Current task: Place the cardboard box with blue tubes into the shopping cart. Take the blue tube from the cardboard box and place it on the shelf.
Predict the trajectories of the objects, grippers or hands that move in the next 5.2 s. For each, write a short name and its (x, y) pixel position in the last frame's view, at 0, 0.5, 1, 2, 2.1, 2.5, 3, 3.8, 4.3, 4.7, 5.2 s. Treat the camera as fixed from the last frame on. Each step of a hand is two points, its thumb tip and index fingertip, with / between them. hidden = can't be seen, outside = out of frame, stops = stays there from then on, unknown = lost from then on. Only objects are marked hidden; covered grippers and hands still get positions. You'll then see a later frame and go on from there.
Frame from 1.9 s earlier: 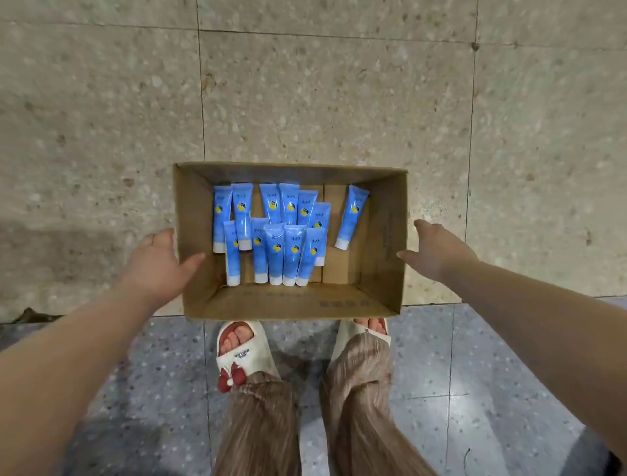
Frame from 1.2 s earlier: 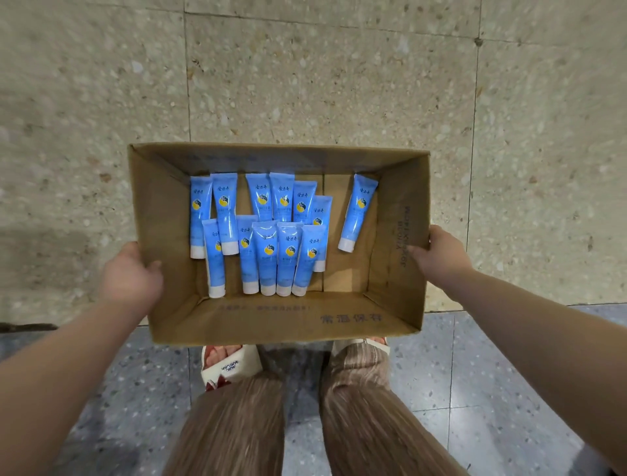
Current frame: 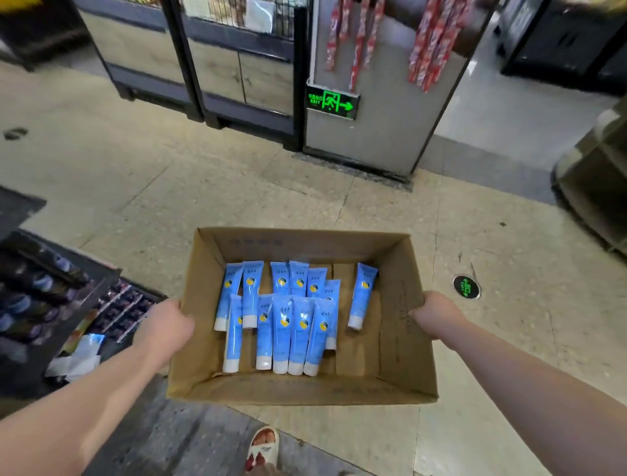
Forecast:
open cardboard box: (303, 316) (262, 392) outside hidden hidden hidden outside outside stops
blue tube with white cap: (362, 295) (362, 295) (362, 295) (362, 295) (362, 295) (362, 295) (362, 295) (362, 295) outside outside outside
blue tube with white cap: (282, 333) (282, 333) (282, 333) (282, 333) (282, 333) (282, 333) (282, 333) (282, 333) outside outside outside
left hand: (185, 314)/(186, 317) outside unknown
right hand: (413, 308)/(412, 306) (373, 297)/(371, 286) (205, 465)/(204, 455) unknown

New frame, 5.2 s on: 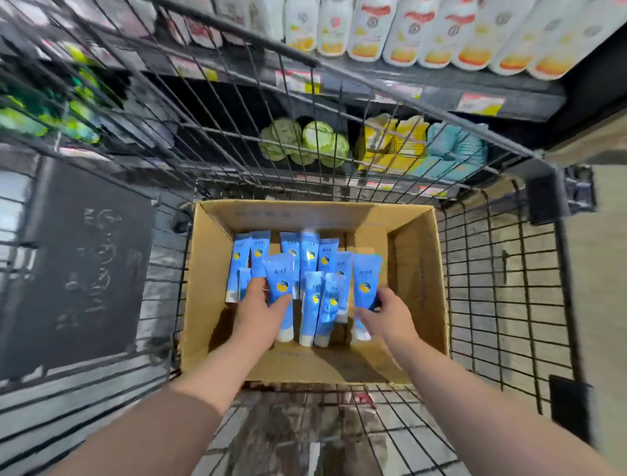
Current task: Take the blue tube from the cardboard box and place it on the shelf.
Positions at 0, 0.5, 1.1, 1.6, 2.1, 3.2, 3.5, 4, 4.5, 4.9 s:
blue tube with white cap: (364, 294) (378, 286) hidden hidden hidden hidden hidden hidden hidden hidden
blue tube with white cap: (281, 295) (263, 393) hidden hidden hidden hidden hidden hidden hidden hidden
left hand: (289, 290)/(277, 288) (278, 342)/(253, 322) unknown
right hand: (354, 305)/(360, 296) (371, 338)/(372, 287) unknown

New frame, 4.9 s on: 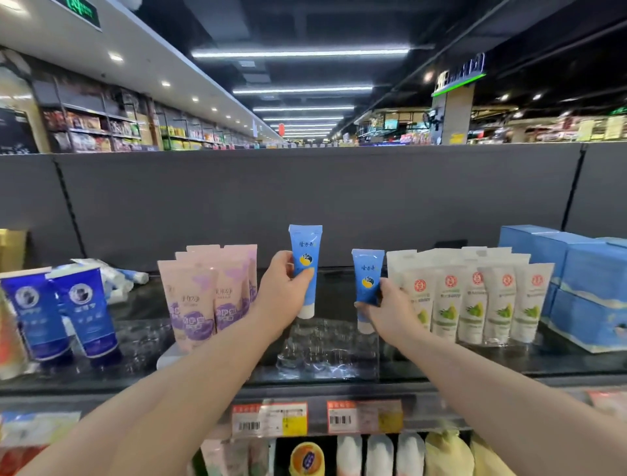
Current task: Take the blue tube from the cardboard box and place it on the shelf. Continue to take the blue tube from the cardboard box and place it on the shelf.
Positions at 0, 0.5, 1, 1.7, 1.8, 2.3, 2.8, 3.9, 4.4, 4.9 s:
blue tube with white cap: (305, 270) (300, 278) (301, 294) (300, 293) (298, 292) (298, 292) (298, 292) hidden hidden hidden
left hand: (310, 266)/(304, 257) (304, 276)/(299, 265) (305, 295)/(297, 282) (310, 305)/(293, 285) (312, 309)/(295, 284) (331, 400)/(305, 345) outside unknown
right hand: (357, 300)/(365, 289) (357, 308)/(366, 291) (355, 308)/(363, 289) (355, 319)/(372, 289) (358, 326)/(370, 294) (400, 403)/(398, 350) outside unknown

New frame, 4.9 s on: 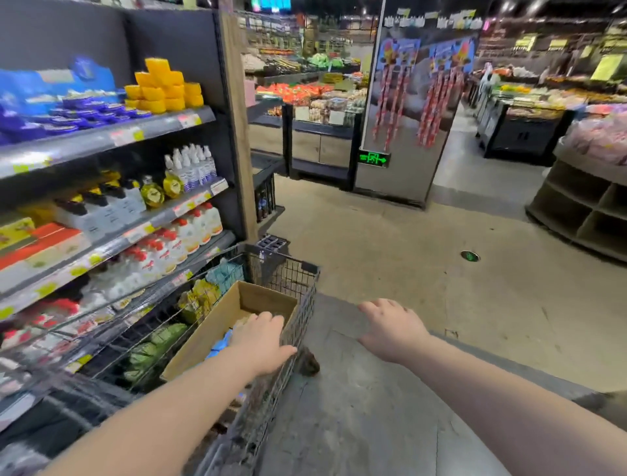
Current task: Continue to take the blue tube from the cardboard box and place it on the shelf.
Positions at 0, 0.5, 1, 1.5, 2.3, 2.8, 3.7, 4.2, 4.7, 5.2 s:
blue tube with white cap: hidden (249, 348) (249, 348) (249, 348) (251, 355) (228, 337) (127, 327) hidden hidden hidden
blue tube with white cap: hidden (256, 341) (256, 341) (256, 341) (254, 342) (236, 312) (135, 275) outside hidden hidden
left hand: (297, 345)/(279, 328) (262, 325)/(239, 319) (233, 315)/(214, 315) (245, 335)/(232, 343) (253, 351)/(249, 359) (232, 334)/(227, 338) (139, 328)/(123, 332) unknown
right hand: (358, 330)/(361, 305) (312, 281)/(307, 269) (268, 276)/(264, 271) (257, 312)/(251, 312) (254, 347)/(255, 342) (237, 318)/(235, 313) (133, 286)/(116, 280) outside unknown

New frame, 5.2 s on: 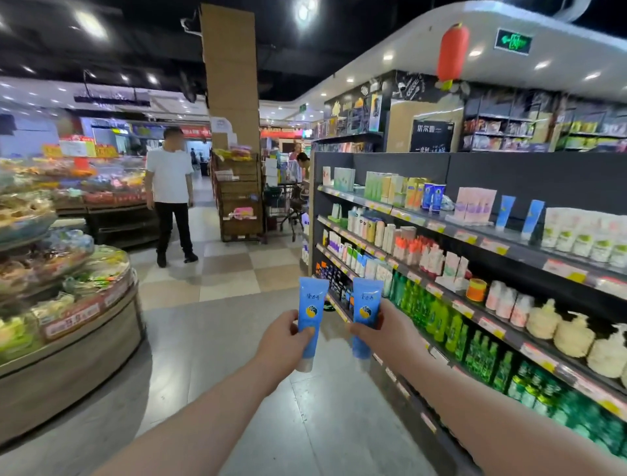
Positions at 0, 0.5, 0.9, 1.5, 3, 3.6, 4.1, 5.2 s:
blue tube with white cap: (310, 323) (351, 267) (369, 247) (427, 215) (487, 205) (488, 205) (490, 208) (497, 209)
blue tube with white cap: (364, 322) (387, 269) (396, 249) (451, 217) (510, 202) (514, 213) (516, 214) (502, 209)
left hand: (310, 326)/(313, 315) (351, 268)/(355, 264) (370, 247)/(372, 243) (427, 215)/(430, 212) (487, 205)/(492, 202) (490, 206)/(491, 201) (491, 207)/(494, 204) (489, 226)/(492, 217)
right hand: (346, 322)/(361, 314) (375, 267)/(386, 262) (389, 247)/(399, 243) (444, 218)/(458, 214) (517, 197)/(521, 193) (520, 206)/(526, 204) (524, 206)/(530, 202) (501, 197)/(503, 196)

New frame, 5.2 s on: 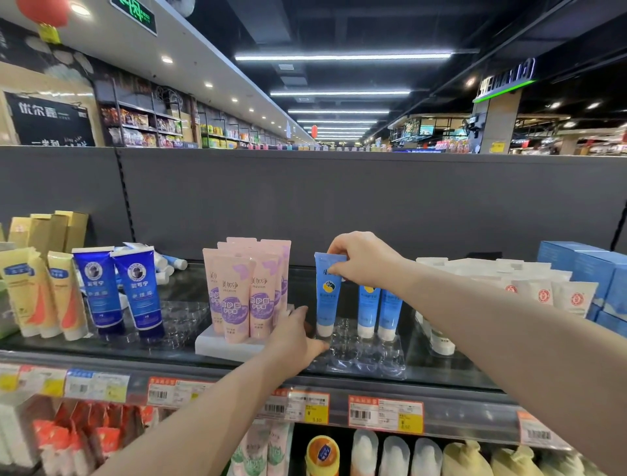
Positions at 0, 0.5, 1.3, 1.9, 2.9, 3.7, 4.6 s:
left hand: (329, 340)/(308, 305) (333, 331)/(316, 300) (335, 326)/(327, 289) outside unknown
right hand: (329, 263)/(327, 257) (329, 273)/(328, 263) (371, 293)/(373, 267) outside unknown

